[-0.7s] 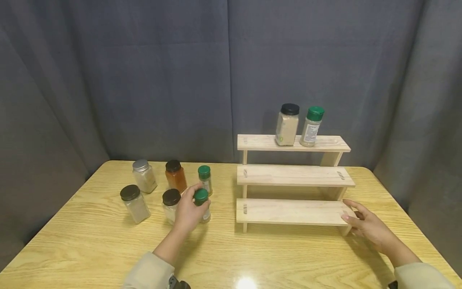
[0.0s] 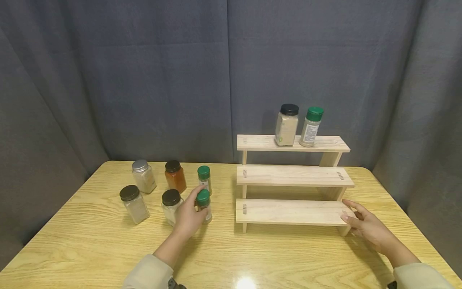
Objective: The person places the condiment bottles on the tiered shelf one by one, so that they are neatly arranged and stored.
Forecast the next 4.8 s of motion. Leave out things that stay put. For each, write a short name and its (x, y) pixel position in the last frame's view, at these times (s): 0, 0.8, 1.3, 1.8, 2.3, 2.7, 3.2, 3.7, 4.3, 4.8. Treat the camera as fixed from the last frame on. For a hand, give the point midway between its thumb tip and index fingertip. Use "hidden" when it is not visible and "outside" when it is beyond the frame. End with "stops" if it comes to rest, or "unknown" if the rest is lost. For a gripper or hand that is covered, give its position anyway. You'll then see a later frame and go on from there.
green-capped spice bottle: (205, 206) (207, 204) (210, 200) (214, 195) (222, 185) (230, 179) (236, 165) (245, 154) (249, 142) (256, 132)
left hand: (208, 194) (210, 190) (212, 186) (217, 180) (224, 171) (230, 165) (236, 153) (245, 142) (249, 129) (257, 120)

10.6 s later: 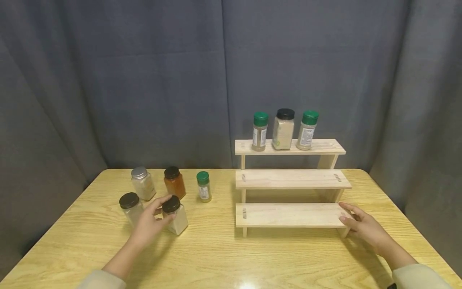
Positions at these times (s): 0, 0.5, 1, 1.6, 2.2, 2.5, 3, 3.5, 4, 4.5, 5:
black-lidded jar of cream powder: (175, 216) (176, 216) (176, 216) (176, 216) (179, 211) (189, 207) (213, 200) (233, 189) (249, 184) (267, 175) (283, 169)
left hand: (178, 202) (179, 204) (179, 205) (180, 205) (182, 199) (192, 195) (214, 187) (233, 178) (249, 172) (266, 164) (282, 157)

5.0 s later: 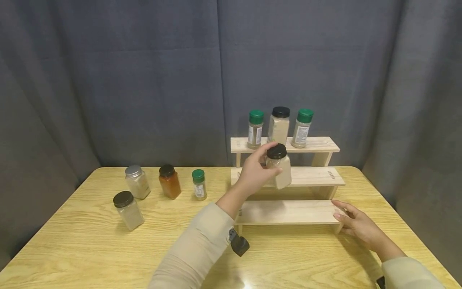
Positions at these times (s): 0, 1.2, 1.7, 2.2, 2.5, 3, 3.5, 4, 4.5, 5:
black-lidded jar of cream powder: (279, 166) (302, 162) (312, 163) (321, 160) stops
left hand: (277, 155) (301, 151) (312, 152) (320, 150) (320, 150) (311, 146) (295, 149) (271, 157) (250, 165) (222, 176)

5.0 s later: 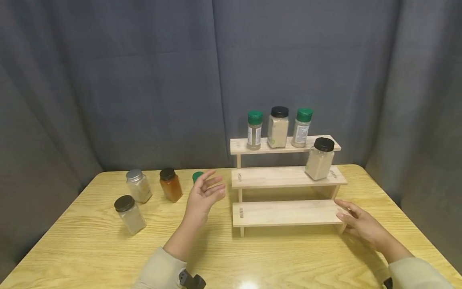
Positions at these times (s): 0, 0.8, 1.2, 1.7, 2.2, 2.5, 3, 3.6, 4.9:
left hand: (222, 178) (186, 184) (158, 188) (136, 195) (127, 199) (126, 201) (131, 201) (132, 202) (130, 205)

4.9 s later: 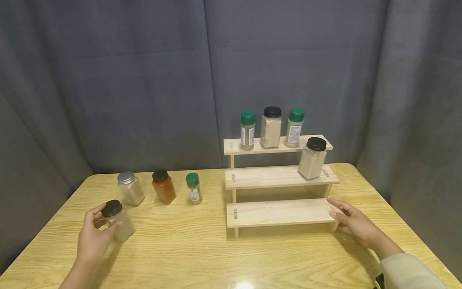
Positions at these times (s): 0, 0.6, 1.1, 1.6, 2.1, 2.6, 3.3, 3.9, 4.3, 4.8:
black-lidded jar of grayish powder: (118, 221) (126, 214) (140, 208) (163, 203) (180, 199) (205, 191) (229, 179) (248, 170) (257, 165) (271, 163)
left hand: (122, 208) (127, 202) (141, 196) (162, 191) (180, 187) (205, 179) (229, 167) (247, 159) (256, 155) (270, 153)

